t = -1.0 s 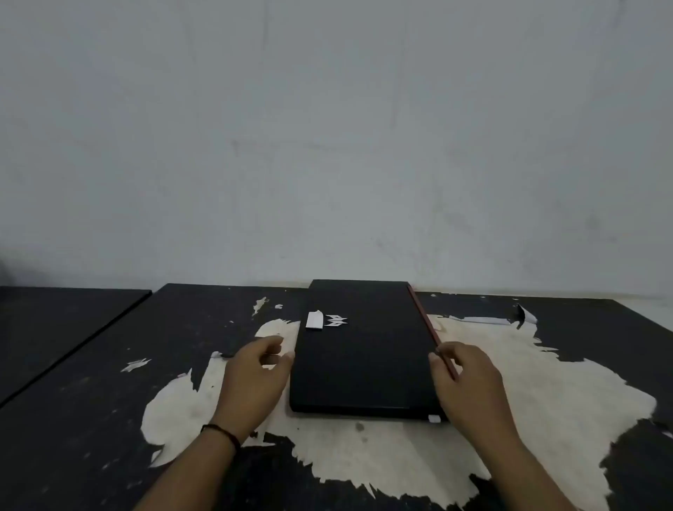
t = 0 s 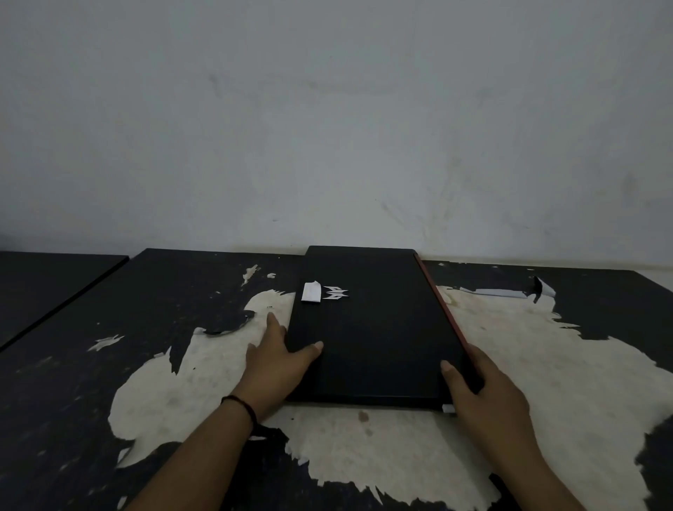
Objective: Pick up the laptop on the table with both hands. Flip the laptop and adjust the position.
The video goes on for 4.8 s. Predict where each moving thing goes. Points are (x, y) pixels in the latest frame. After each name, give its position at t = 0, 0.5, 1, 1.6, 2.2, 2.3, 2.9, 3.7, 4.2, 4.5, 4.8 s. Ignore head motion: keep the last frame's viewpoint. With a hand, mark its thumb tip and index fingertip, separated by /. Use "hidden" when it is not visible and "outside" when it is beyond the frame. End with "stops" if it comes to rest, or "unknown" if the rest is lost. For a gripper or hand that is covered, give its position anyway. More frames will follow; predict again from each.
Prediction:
black laptop with red trim: (370, 318) (373, 315) (362, 333) (377, 329) (383, 330) (371, 329) (351, 296) (362, 292) stops
left hand: (321, 335)/(270, 306) (305, 328)/(298, 325) (305, 346)/(317, 343) (330, 366)/(340, 352) (280, 322)/(289, 315) (280, 331)/(285, 320) (288, 315)/(302, 324) (321, 323)/(327, 325) (319, 320)/(325, 326) (318, 321)/(326, 328) (322, 303)/(327, 329)
right hand: (443, 360)/(463, 340) (457, 352)/(489, 328) (497, 350)/(507, 326) (437, 373)/(422, 373) (463, 380)/(441, 361) (466, 359)/(446, 350) (470, 322)/(463, 316) (476, 317)/(468, 308) (468, 307)/(487, 292) (468, 307)/(497, 289) (469, 308)/(479, 298)

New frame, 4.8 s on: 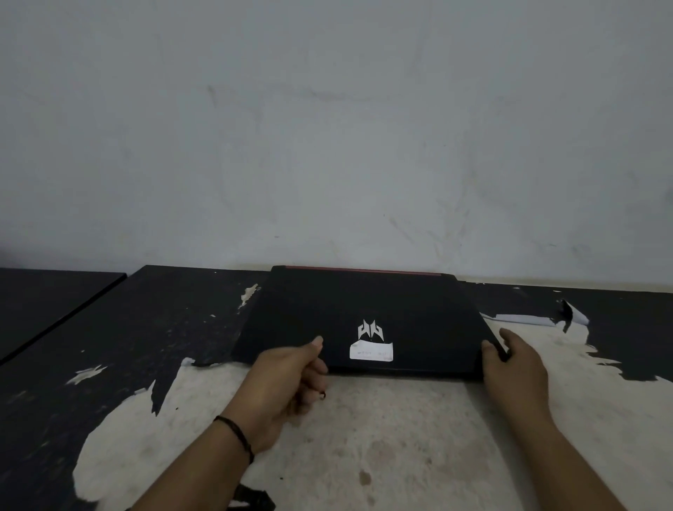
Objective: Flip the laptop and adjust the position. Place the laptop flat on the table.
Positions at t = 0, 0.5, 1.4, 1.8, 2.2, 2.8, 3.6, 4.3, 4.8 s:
black laptop with red trim: (366, 318) (365, 318) (366, 315) (364, 318) (373, 343) (368, 469) outside stops
left hand: (320, 337)/(325, 367) (270, 313)/(246, 331) (286, 304)/(262, 325) (282, 313)/(271, 312) (267, 342)/(258, 334) (194, 467)/(186, 441) outside outside outside
right hand: (489, 341)/(500, 328) (485, 335)/(503, 336) (453, 310)/(480, 335) (456, 317)/(484, 347) (488, 346)/(518, 375) (569, 492)/(582, 500) outside outside outside

